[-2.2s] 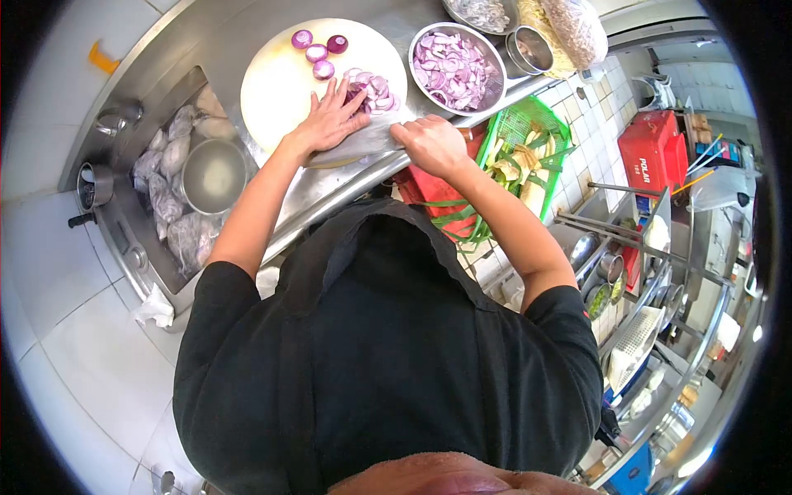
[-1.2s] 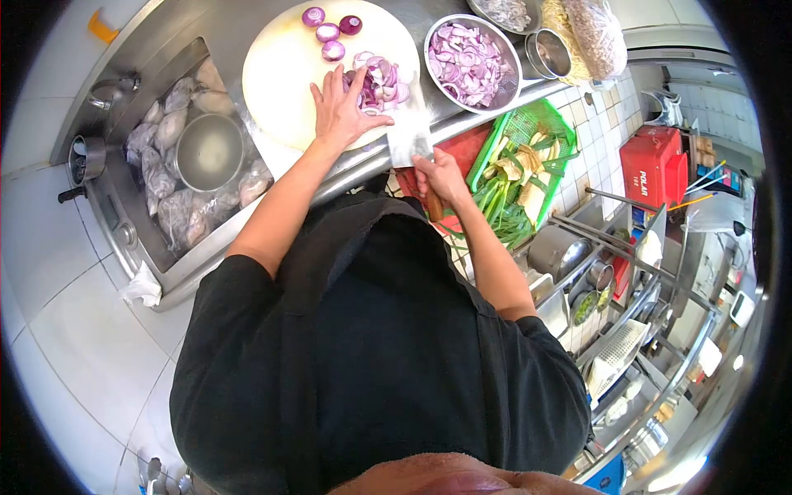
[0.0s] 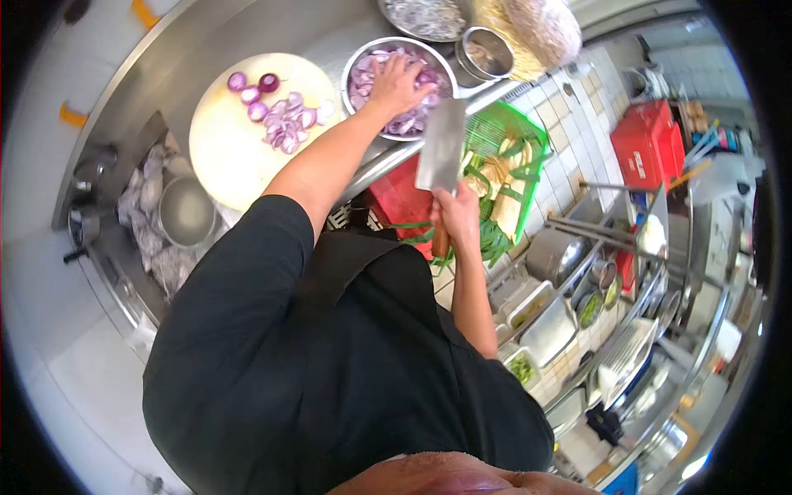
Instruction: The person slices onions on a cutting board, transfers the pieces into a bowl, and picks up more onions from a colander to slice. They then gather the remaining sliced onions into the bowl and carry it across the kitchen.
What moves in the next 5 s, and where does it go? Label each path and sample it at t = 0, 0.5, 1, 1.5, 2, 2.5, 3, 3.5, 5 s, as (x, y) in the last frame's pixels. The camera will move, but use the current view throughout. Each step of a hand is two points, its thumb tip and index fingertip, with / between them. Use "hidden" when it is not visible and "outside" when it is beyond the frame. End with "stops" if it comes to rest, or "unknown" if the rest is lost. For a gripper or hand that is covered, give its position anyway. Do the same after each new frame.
steel cleaver with wooden handle: (442, 148) (357, 121) (348, 140) (308, 169) (382, 143) (400, 126) (356, 168) (387, 146) (301, 172)
pile of sliced red onion: (290, 123) (303, 116) (286, 136) (275, 140) (375, 93) hidden hidden hidden hidden
peeled light purple onion: (257, 111) (257, 111) (257, 111) (257, 111) (257, 111) (257, 111) (257, 111) (257, 113) (281, 166)
left hand: (429, 88)/(418, 65) (317, 117)/(298, 94) (314, 139)/(286, 113) (292, 130)/(283, 122) (391, 89)/(388, 77) (326, 93)/(318, 81) (353, 124)/(333, 98) (261, 124)/(259, 108) (286, 171)/(278, 159)
right hand: (436, 189)/(436, 186) (381, 160)/(385, 155) (372, 173)/(376, 179) (317, 188)/(326, 190) (379, 162)/(382, 162) (407, 172)/(409, 171) (360, 186)/(361, 185) (398, 193)/(398, 189) (328, 197)/(340, 190)

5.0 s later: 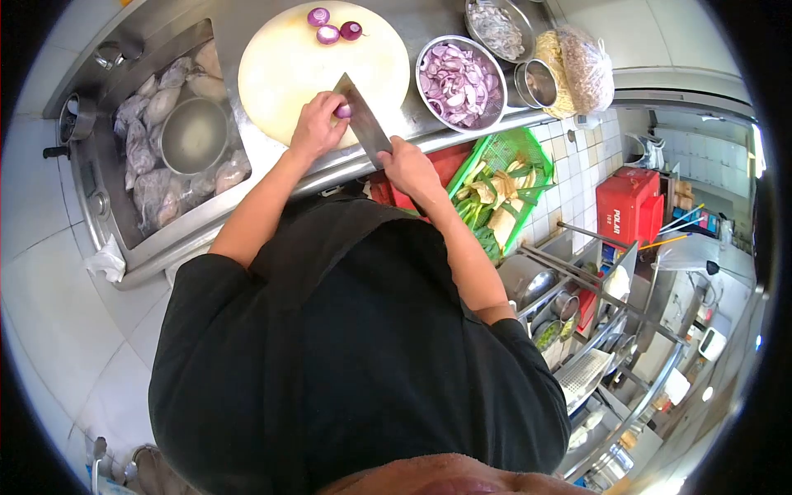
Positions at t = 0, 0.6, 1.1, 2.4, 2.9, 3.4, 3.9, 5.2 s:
steel cleaver with wooden handle: (364, 123) (358, 126) (352, 126) (356, 120) (352, 120) (352, 120) (355, 109) (356, 119)
left hand: (346, 117)/(343, 102) (329, 127)/(331, 118) (330, 125)/(331, 116) (333, 118)/(335, 113) (332, 118)/(334, 112) (330, 117)/(333, 109) (333, 114)/(335, 110) (328, 124)/(331, 118)
right hand: (384, 155)/(394, 152) (381, 166)/(391, 167) (377, 165)/(386, 166) (377, 161)/(387, 165) (374, 161)/(384, 166) (376, 161)/(387, 168) (377, 150)/(386, 152) (377, 161)/(387, 164)

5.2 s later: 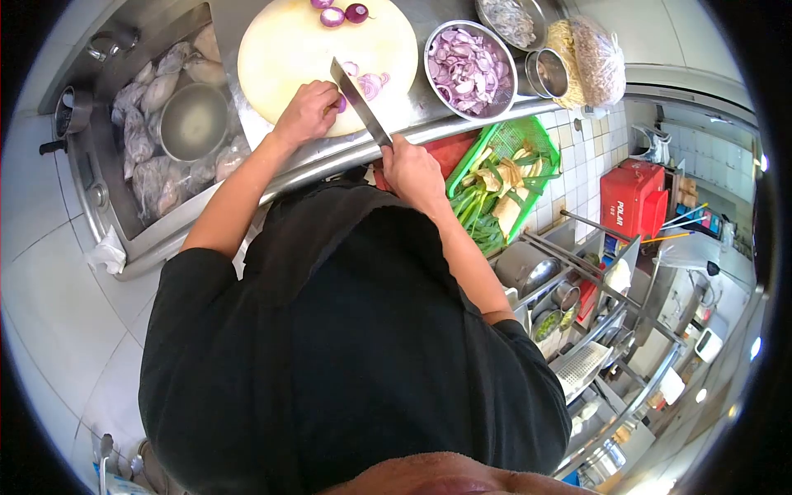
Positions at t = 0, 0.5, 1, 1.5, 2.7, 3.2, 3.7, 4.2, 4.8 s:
peeled purple onion with white top: (332, 17) (332, 17) (332, 17) (332, 17) (332, 17) (334, 17) (329, 93) (328, 102) (333, 111)
left hand: (332, 110)/(336, 104) (333, 110)/(334, 102) (337, 108)/(335, 99) (341, 109)/(341, 101) (340, 106)/(341, 101) (328, 24)/(333, 12) (336, 103)/(330, 84) (330, 109)/(325, 95) (334, 116)/(334, 99)
right hand: (383, 150)/(394, 152) (378, 147)/(388, 150) (381, 138)/(390, 138) (381, 143)/(392, 147) (379, 147)/(390, 150) (378, 155)/(388, 158) (388, 142)/(398, 145) (379, 153)/(390, 154) (378, 129)/(390, 131)

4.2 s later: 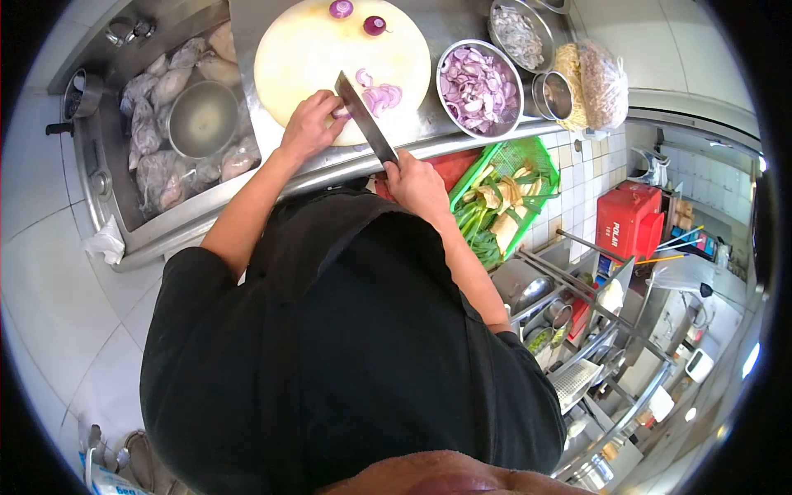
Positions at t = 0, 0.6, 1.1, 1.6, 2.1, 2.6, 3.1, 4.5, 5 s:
steel cleaver with wooden handle: (366, 120) (373, 104) (359, 114) (356, 114) (365, 109) (359, 110) (355, 113) (350, 130) (375, 120)
peeled purple onion with white top: (342, 111) (345, 120) (347, 119) (346, 120) (345, 119) (345, 120) (345, 120) hidden (360, 74)
left hand: (344, 119)/(340, 104) (346, 126)/(347, 109) (341, 128)/(344, 118) (343, 128)/(345, 117) (345, 123)/(345, 108) (343, 124)/(346, 117) (342, 124)/(344, 117) (380, 86)/(372, 78) (368, 78)/(365, 71)
right hand: (388, 165)/(399, 167) (389, 142)/(400, 145) (381, 156)/(391, 158) (378, 156)/(388, 159) (384, 145)/(395, 148) (378, 151)/(389, 154) (377, 153)/(386, 155) (367, 158)/(378, 158) (391, 146)/(399, 147)

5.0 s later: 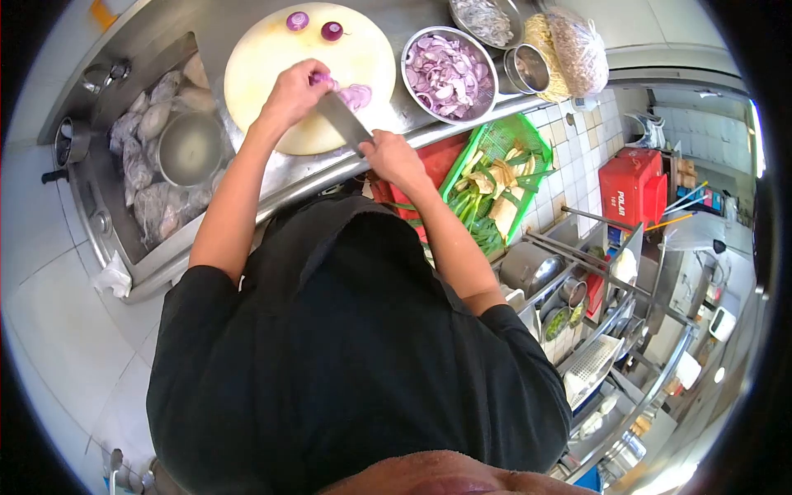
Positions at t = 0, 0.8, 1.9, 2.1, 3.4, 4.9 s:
steel cleaver with wooden handle: (344, 123) (327, 116) (339, 110) (335, 113) (319, 118) (335, 110)
peeled purple onion with white top: (319, 80) (318, 128) (315, 121) (314, 125) (315, 129) hidden
dark red onion: (332, 31) (332, 31) (332, 31) (332, 31) (332, 31) (308, 115)
left hand: (328, 83)/(326, 77) (314, 133)/(317, 127) (317, 128)/(312, 113) (316, 127)/(314, 114) (311, 129)/(313, 124) (305, 119)/(302, 107)
right hand: (363, 145)/(373, 145) (358, 155)/(366, 155) (358, 143)/(373, 144) (355, 149)/(369, 149) (346, 154)/(359, 156) (362, 148)/(374, 149)

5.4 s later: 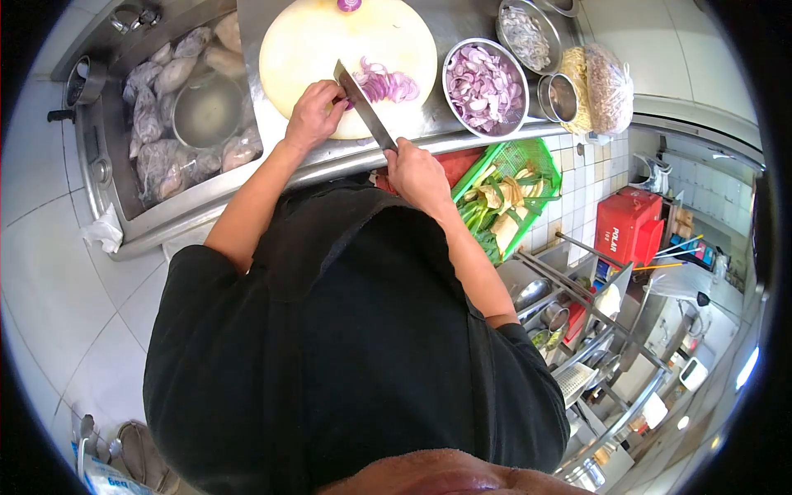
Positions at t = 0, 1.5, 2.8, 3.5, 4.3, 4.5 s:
steel cleaver with wooden handle: (365, 108) (348, 106) (367, 103) (359, 104) stops
dark red onion: (344, 101) (342, 117) (348, 111) stops
left hand: (343, 102)/(341, 95) (332, 123)/(336, 117) (345, 121)/(341, 106) (347, 119)/(349, 112) stops
right hand: (389, 153)/(399, 157) (374, 146)/(384, 149) (383, 139)/(396, 141) (380, 145)/(390, 147) stops

